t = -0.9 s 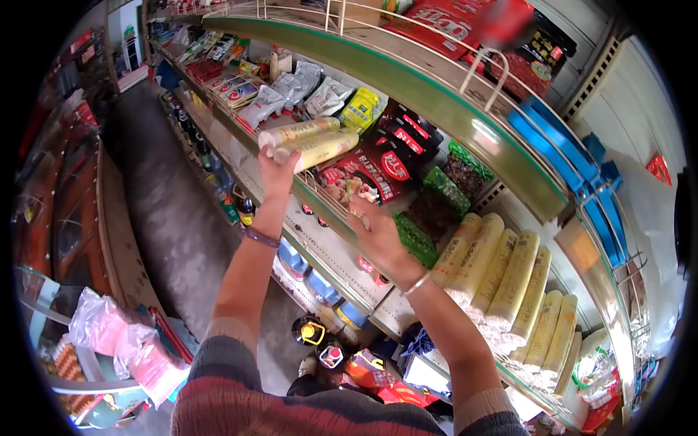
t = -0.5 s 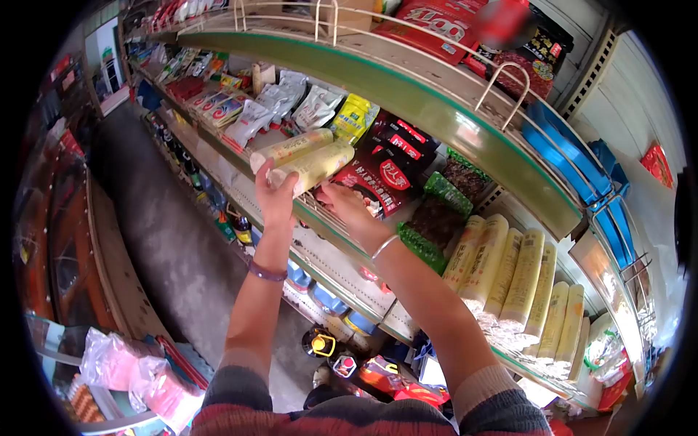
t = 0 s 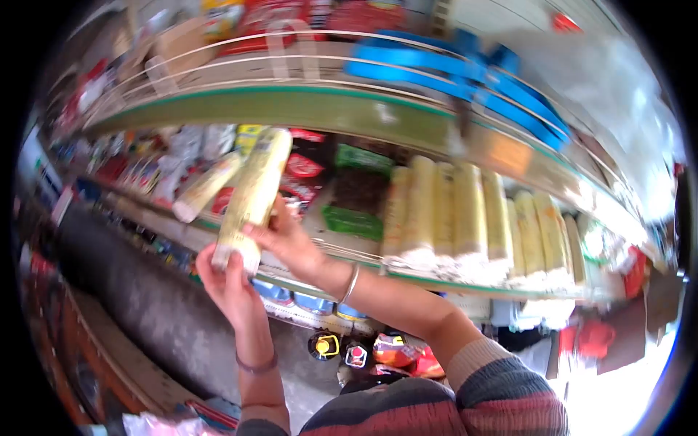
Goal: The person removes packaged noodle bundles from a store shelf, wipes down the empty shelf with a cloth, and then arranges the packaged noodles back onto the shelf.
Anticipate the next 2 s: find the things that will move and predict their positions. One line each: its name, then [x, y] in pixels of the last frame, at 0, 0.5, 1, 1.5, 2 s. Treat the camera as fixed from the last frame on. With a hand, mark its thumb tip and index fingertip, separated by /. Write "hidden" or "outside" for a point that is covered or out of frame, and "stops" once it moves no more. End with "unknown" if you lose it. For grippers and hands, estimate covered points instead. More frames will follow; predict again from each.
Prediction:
yellow packaged noodle bundle: [254, 198] [517, 264] [596, 253] [578, 242] [577, 239]
left hand: [235, 255]/[216, 245] [503, 338]/[490, 306] [584, 293]/[598, 267] [570, 278]/[579, 254] [565, 278]/[581, 252]
right hand: [245, 226]/[261, 189] [522, 296]/[510, 252] [595, 265]/[593, 244] [576, 250]/[576, 238] [577, 247]/[573, 236]

